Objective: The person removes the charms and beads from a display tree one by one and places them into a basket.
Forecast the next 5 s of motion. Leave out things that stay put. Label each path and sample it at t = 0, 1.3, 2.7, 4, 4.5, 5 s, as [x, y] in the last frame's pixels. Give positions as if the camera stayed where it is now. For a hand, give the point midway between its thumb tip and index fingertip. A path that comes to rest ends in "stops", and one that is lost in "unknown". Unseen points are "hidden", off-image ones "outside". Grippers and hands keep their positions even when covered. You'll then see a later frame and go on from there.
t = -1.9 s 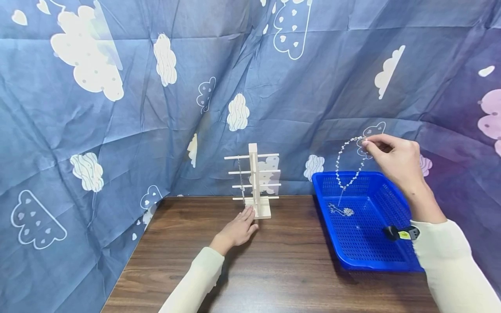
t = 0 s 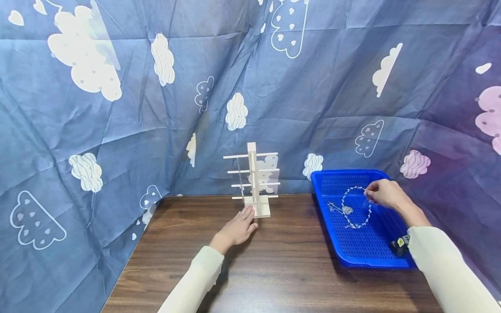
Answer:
right hand: [374, 194] [368, 191] [291, 184] [269, 214] stops

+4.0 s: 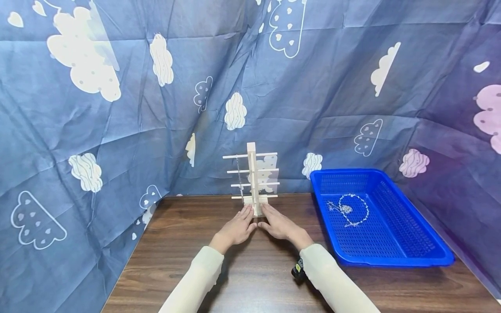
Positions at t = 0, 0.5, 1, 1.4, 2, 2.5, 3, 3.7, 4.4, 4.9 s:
dark metal chain with pendant: [240, 179] [240, 179] [240, 179] [240, 179] [240, 179] [240, 179] [242, 183] [235, 182] [224, 185] [224, 188]

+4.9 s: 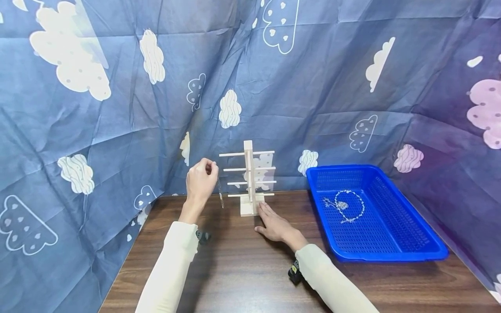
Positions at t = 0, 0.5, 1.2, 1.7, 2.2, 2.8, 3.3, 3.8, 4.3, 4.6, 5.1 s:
dark metal chain with pendant: [220, 187] [221, 189] [222, 190] [228, 194] [240, 198] [258, 197] [276, 195] [286, 193] [291, 185] [297, 183] [307, 180]
left hand: [221, 165] [221, 168] [223, 169] [229, 168] [243, 169] [264, 167] [283, 169] [294, 164] [303, 156] [308, 151] [321, 147]
right hand: [265, 216] [265, 216] [271, 209] [290, 199] [326, 188] [354, 195] [378, 197] [397, 206] [400, 213] stops

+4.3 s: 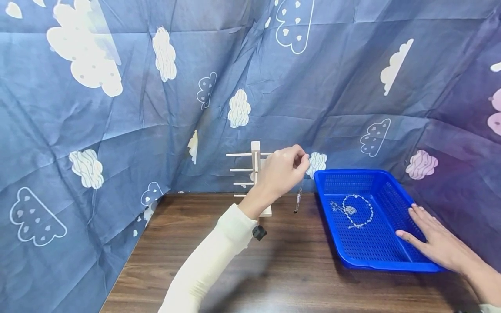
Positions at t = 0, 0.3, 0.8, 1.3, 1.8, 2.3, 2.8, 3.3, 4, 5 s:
dark metal chain with pendant: [301, 188] [307, 186] [317, 184] [333, 184] [347, 187] [356, 198] [364, 216] [361, 229] [358, 241] [358, 241]
left hand: [313, 159] [319, 154] [333, 150] [348, 152] [364, 154] [377, 167] [385, 186] [382, 206] [380, 221] [376, 213]

